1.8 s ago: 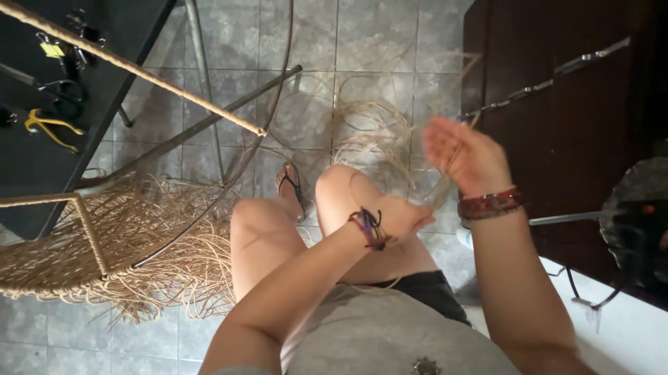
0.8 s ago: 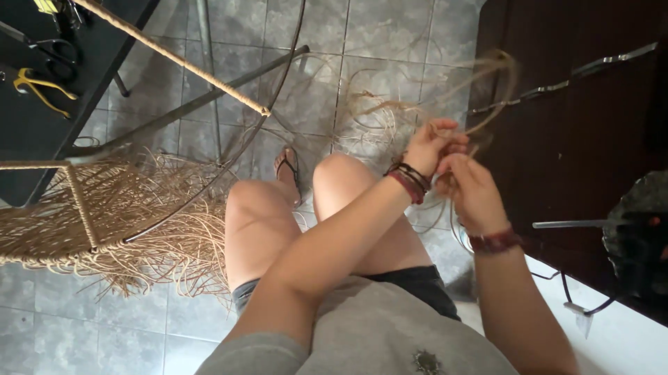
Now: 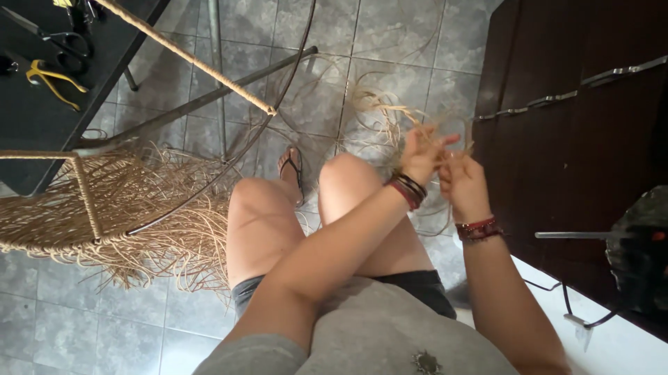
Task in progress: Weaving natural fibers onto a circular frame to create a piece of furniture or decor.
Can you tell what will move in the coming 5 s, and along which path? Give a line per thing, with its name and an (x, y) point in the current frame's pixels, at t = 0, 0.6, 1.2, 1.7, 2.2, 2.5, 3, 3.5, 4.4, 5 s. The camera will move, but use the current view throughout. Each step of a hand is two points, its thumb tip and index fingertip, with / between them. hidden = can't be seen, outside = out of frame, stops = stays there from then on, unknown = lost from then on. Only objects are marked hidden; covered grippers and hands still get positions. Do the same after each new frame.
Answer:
long tan fiber cord: (451, 158) (441, 162) (433, 163) (436, 159) (437, 160) (429, 177) (425, 178) (451, 194) (378, 235) (295, 278)
loose tangle of tan fiber cords: (391, 117) (391, 112) (384, 110) (384, 112) (384, 106) (371, 93) (365, 105) (354, 113) stops
left hand: (444, 136)/(434, 128) (436, 125)/(424, 126) (425, 122)/(422, 122) (429, 119)/(433, 117) (431, 116)/(420, 117) (407, 102)/(396, 106) (418, 114)/(402, 113) (430, 181)/(432, 168) (372, 240)/(380, 222) (294, 293)/(302, 275)
right hand: (452, 162)/(438, 166) (445, 163)/(434, 170) (445, 169)/(434, 172) (448, 164)/(440, 180) (446, 166)/(440, 171) (440, 198)/(435, 200) (440, 189)/(430, 194) (470, 195)/(459, 208) (393, 236)/(383, 227) (316, 282)/(321, 300)

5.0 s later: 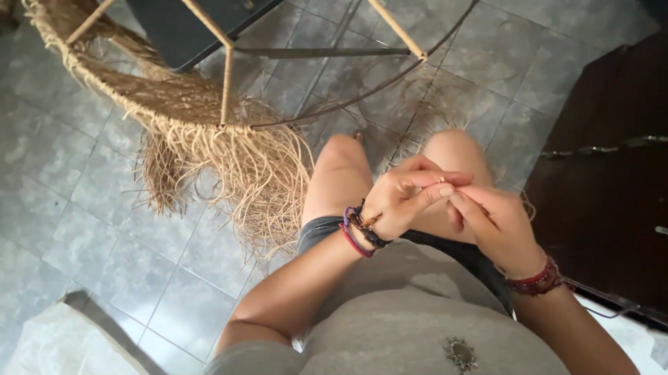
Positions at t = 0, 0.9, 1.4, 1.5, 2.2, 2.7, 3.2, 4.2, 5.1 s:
long tan fiber cord: (444, 181) (372, 187) (391, 199) (390, 186) (392, 173) (387, 178) (358, 156) (299, 105) (330, 113)
left hand: (454, 185)/(466, 172) (324, 202)/(324, 198) (385, 204)/(370, 178) (335, 202)/(329, 188) (317, 198)/(317, 188) (358, 194)/(352, 173) (304, 175)/(305, 167) (331, 149)/(305, 112) (341, 139)/(342, 135)
right hand: (455, 194)/(449, 216) (417, 185)/(408, 183) (407, 198)/(408, 202) (433, 186)/(430, 190) (446, 174)/(453, 180) (432, 177)/(433, 180) (424, 146)/(424, 150) (329, 103)/(325, 99) (355, 145)/(350, 135)

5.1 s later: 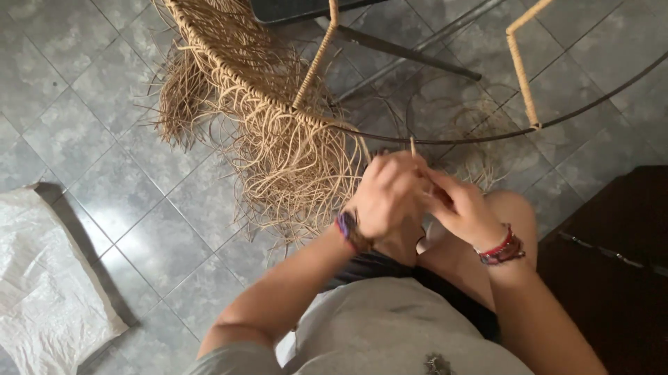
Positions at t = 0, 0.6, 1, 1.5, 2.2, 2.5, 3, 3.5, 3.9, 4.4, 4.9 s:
long tan fiber cord: (413, 149) (414, 140) (405, 167) (406, 165) (396, 166) (388, 159) (375, 172) (368, 162) (362, 163) (356, 160) (348, 132)
left hand: (417, 185)/(419, 180) (414, 180)/(406, 173) (388, 183)/(397, 186) (409, 196)/(413, 195) (409, 201)/(415, 208) (409, 196)/(408, 199) (393, 189)/(399, 186) (362, 212)/(363, 207) (355, 197)/(361, 200) (351, 166)/(355, 160) (325, 75)/(331, 109)
right hand: (423, 191)/(421, 177) (422, 169)/(418, 182) (415, 161)/(416, 162) (419, 157)/(418, 160) (400, 162)/(395, 164) (399, 163)/(392, 165) (384, 167)/(380, 166) (376, 166)/(373, 162) (376, 164)/(374, 160) (360, 166)/(353, 165) (380, 172)/(374, 171)

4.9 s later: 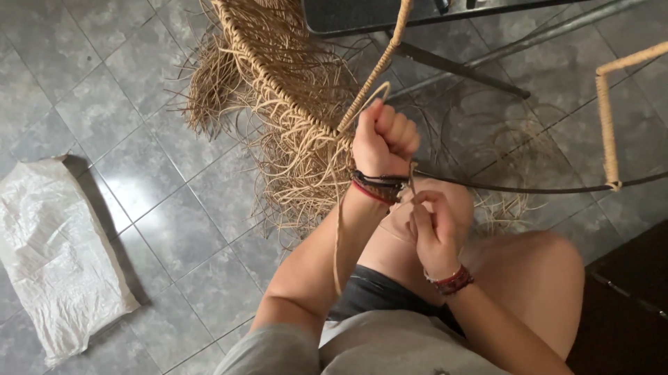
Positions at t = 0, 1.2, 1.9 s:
long tan fiber cord: (391, 161) (389, 195) (359, 166)
left hand: (376, 100)/(377, 137) (384, 213)/(378, 238) (363, 196)/(369, 200)
right hand: (419, 207)/(413, 205) (413, 183)/(419, 162) (375, 159)/(371, 142)

